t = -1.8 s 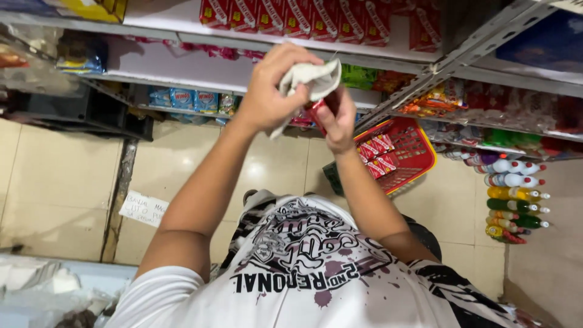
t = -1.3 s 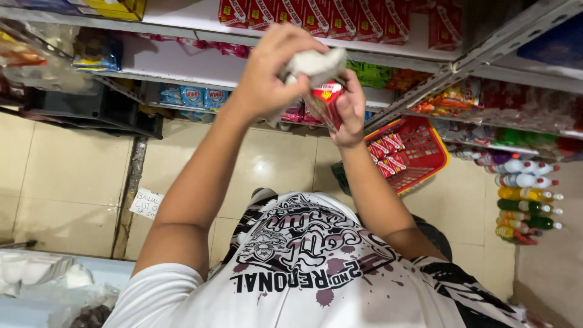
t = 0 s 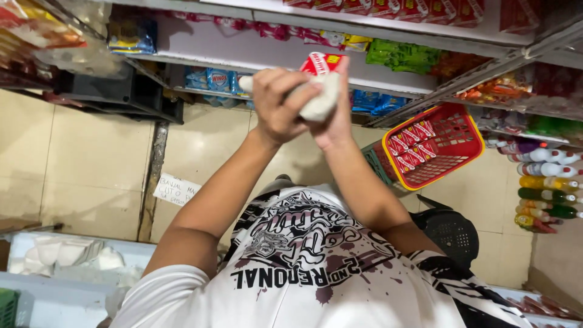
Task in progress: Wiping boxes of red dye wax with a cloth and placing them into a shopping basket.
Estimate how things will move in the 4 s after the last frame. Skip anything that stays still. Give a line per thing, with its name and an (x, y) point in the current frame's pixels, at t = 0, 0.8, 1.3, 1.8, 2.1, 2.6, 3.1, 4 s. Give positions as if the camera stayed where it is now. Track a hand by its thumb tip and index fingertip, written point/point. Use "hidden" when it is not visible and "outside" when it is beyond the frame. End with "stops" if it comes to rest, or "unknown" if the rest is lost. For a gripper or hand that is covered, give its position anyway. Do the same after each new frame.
white cloth: (314, 97) (358, 96) (393, 98) (387, 116) (399, 107) (447, 62) (453, 69) (448, 63)
red dye wax box: (322, 71) (360, 62) (419, 52) (411, 38) (442, 31) outside outside outside
left hand: (334, 100)/(320, 85) (361, 116)/(366, 83) (399, 102)/(404, 77) (409, 83)/(399, 29) (427, 76)/(418, 25) (481, 13)/outside (490, 29)/(472, 3) (483, 25)/(475, 15)
right hand: (350, 67)/(316, 67) (405, 83)/(375, 37) (462, 57)/(444, 19) (434, 41)/(411, 28) (431, 53)/(468, 16) outside outside outside

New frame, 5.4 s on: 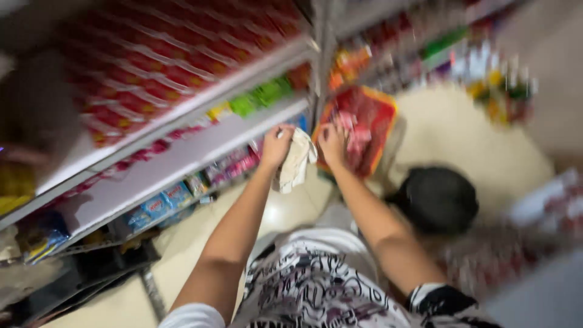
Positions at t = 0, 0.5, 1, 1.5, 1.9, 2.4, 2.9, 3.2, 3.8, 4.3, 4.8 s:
white cloth: (295, 159) (306, 181) (318, 190) (321, 199) (313, 196) (238, 167) (191, 144) (220, 160) (155, 152) (114, 213) (116, 208)
red dye wax box: hidden (311, 142) (322, 145) (345, 152) (335, 181) (269, 187) (231, 174) (205, 120) (218, 175) (186, 210) (173, 231)
left hand: (291, 132)/(294, 131) (304, 152)/(305, 159) (314, 165)/(317, 168) (320, 176)/(319, 180) (312, 190)/(308, 177) (255, 183)/(244, 164) (212, 170)/(190, 130) (228, 190)/(234, 154) (182, 168)/(164, 139) (136, 229)/(116, 200) (131, 208)/(106, 199)
right hand: (321, 132)/(324, 129) (339, 172)/(338, 169) (320, 157)/(324, 150) (333, 160)/(346, 161) (325, 181)/(327, 178) (279, 165)/(255, 168) (246, 135)/(215, 146) (233, 96)/(194, 105) (220, 129)/(192, 151) (189, 165)/(162, 176) (177, 182)/(140, 178)

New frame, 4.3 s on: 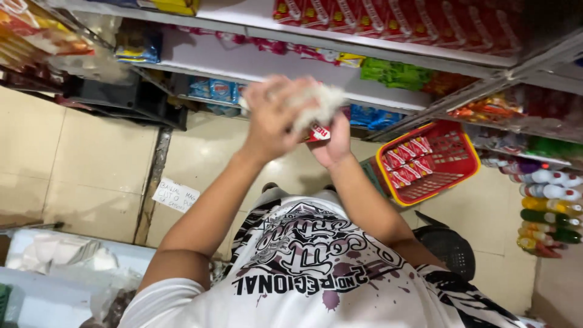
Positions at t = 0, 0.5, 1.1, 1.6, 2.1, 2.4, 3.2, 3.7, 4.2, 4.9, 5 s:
white cloth: (312, 104) (315, 102) (355, 97) (357, 100) (368, 105) (365, 119) (369, 109) (382, 124) (394, 148) (399, 133) (396, 110)
red dye wax box: (320, 126) (313, 133) (348, 129) (355, 133) (363, 128) (357, 95) (359, 79) (387, 94) (389, 107) (387, 100) (375, 139)
left hand: (315, 120)/(320, 99) (316, 107)/(321, 95) (349, 116)/(361, 92) (360, 116)/(367, 95) (370, 124)/(378, 100) (366, 139)/(375, 118) (367, 129)/(375, 104) (381, 144)/(387, 118) (394, 166)/(403, 147) (395, 146)/(408, 132) (394, 127)/(407, 109)
right hand: (335, 100)/(312, 94) (331, 107)/(312, 89) (371, 108)/(352, 92) (384, 100)/(357, 93) (386, 91)/(355, 78) (377, 100)/(352, 96) (388, 88)/(363, 84) (409, 94)/(393, 74) (405, 96)/(396, 84) (398, 96)/(386, 86) (397, 95)/(385, 84)

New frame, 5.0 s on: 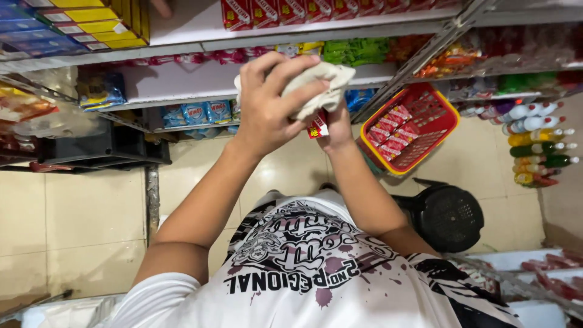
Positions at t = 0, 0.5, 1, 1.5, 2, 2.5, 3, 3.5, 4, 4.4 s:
white cloth: (319, 86) (307, 90) (285, 84) (284, 97) (271, 82) (287, 92) (297, 80) (297, 81) (284, 66) (272, 58)
red dye wax box: (318, 121) (315, 116) (297, 114) (274, 64) (293, 110) (309, 91) (312, 106) (316, 104) (305, 84) (290, 84)
left hand: (323, 103)/(327, 82) (315, 108)/(318, 84) (294, 103)/(287, 76) (294, 113)/(286, 87) (281, 99)/(274, 75) (299, 104)/(292, 82) (301, 93)/(303, 72) (307, 99)/(299, 74) (290, 82)/(283, 58) (283, 82)/(272, 53)
right hand: (327, 74)/(314, 67) (316, 70)/(299, 61) (291, 71)/(275, 63) (304, 84)/(273, 50) (296, 91)/(292, 52) (320, 71)/(295, 59) (320, 77)/(300, 65) (327, 67)/(300, 57) (335, 55)/(282, 35) (323, 39)/(267, 30)

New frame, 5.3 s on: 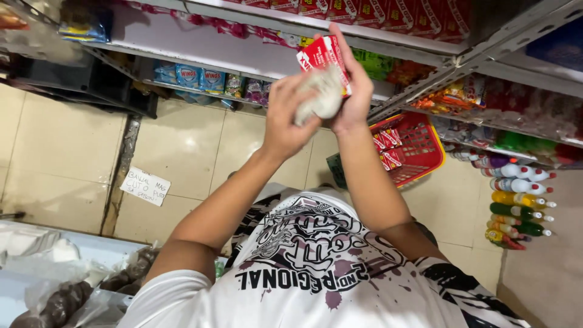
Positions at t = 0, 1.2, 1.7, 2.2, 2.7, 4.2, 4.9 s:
white cloth: (319, 95) (318, 78) (313, 78) (316, 68) (330, 74) (332, 56) (346, 87)
red dye wax box: (324, 64) (322, 106) (317, 103) (322, 96) (335, 98) (334, 94) (332, 73)
left hand: (322, 117)/(319, 93) (323, 99)/(321, 70) (302, 95)/(316, 67) (307, 87)/(322, 60) (322, 92)/(335, 65) (326, 77)/(335, 52) (336, 108)/(349, 83)
right hand: (345, 59)/(333, 25) (326, 87)/(311, 79) (314, 118)/(330, 68) (320, 109)/(337, 63) (333, 106)/(352, 63) (338, 118)/(359, 61) (337, 93)/(349, 48)

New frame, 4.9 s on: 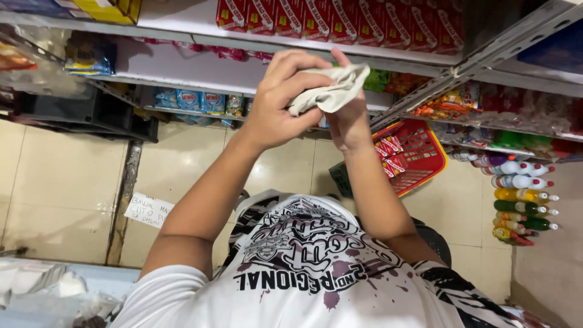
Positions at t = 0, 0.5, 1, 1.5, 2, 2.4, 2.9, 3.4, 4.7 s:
white cloth: (330, 88) (334, 106) (328, 116) (306, 80) (316, 86) (302, 74) (308, 75) (322, 92) (327, 117)
red dye wax box: (319, 78) (317, 65) (313, 66) (308, 58) (305, 61) (314, 108) (320, 108) (332, 58) (340, 69)
left hand: (322, 109)/(332, 84) (330, 125)/(337, 99) (331, 137)/(329, 109) (306, 100)/(308, 69) (318, 113)/(319, 76) (309, 97)/(307, 66) (316, 95)/(314, 66) (332, 104)/(333, 77) (334, 123)/(333, 100)
right hand: (323, 96)/(335, 53) (328, 90)/(315, 70) (332, 75)/(315, 74) (343, 58)/(317, 28) (341, 72)/(312, 43) (343, 73)/(300, 72) (361, 84)/(312, 59) (346, 87)/(341, 39) (365, 63)/(333, 68)

